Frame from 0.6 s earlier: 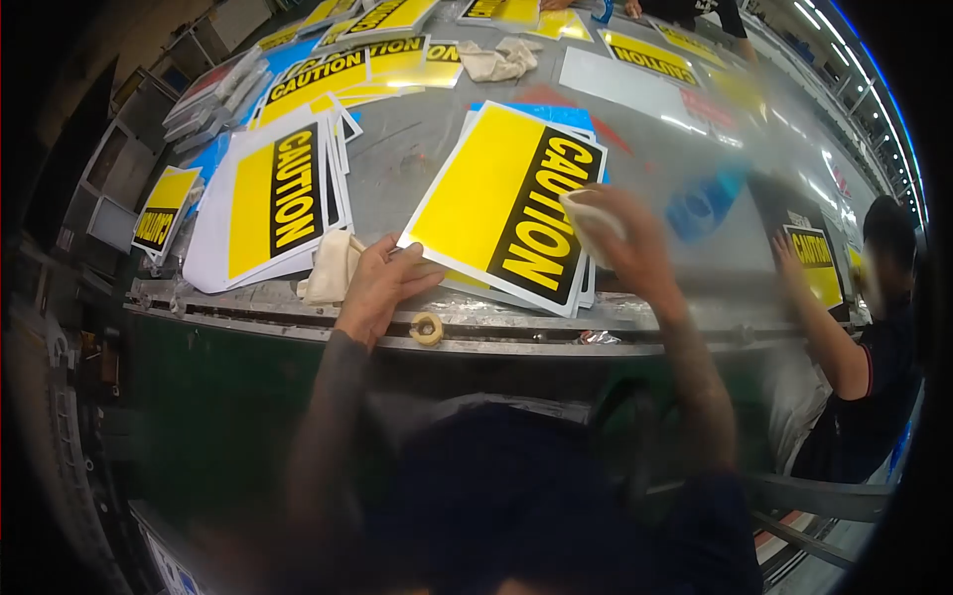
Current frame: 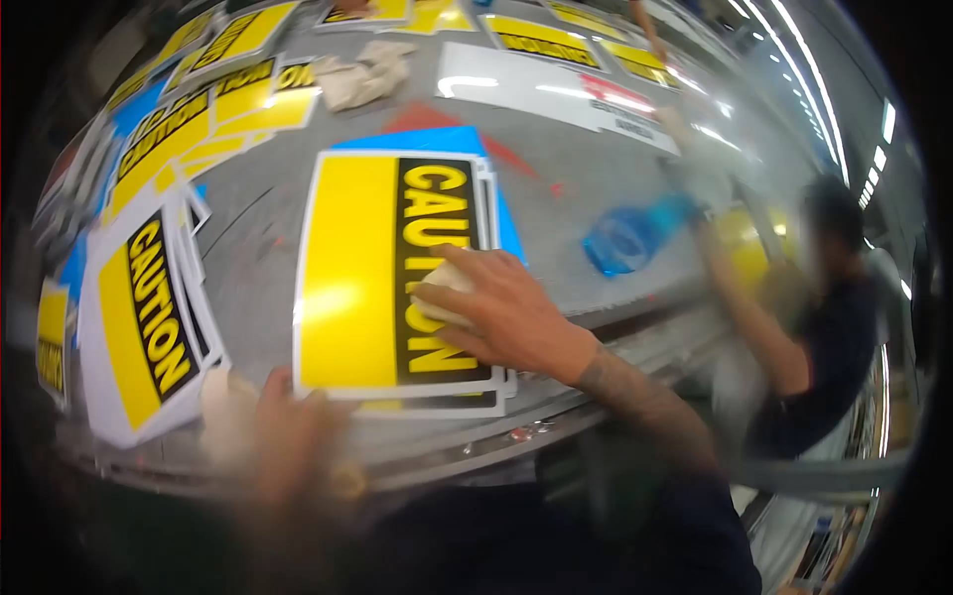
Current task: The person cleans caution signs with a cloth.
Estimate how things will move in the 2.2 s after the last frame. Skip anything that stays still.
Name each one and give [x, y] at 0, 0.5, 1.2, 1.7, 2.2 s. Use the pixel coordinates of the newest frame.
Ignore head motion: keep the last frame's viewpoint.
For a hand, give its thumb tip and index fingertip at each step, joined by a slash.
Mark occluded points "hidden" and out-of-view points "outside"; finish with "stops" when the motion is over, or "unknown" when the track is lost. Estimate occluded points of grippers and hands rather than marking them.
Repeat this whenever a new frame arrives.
cream wiping cloth: [444, 293] [464, 295] stops
yellow caution sign: [392, 271] [370, 251] [263, 244] [203, 316] [203, 316]
left hand: [319, 391]/[310, 372] [315, 404]/[309, 383] [335, 405]/[337, 377] [340, 389]/[334, 356] [293, 418]/[300, 386]
right hand: [443, 335]/[422, 295] [507, 473]/[514, 448] [486, 447]/[486, 437] [400, 399]/[399, 394] [494, 416]/[490, 410]

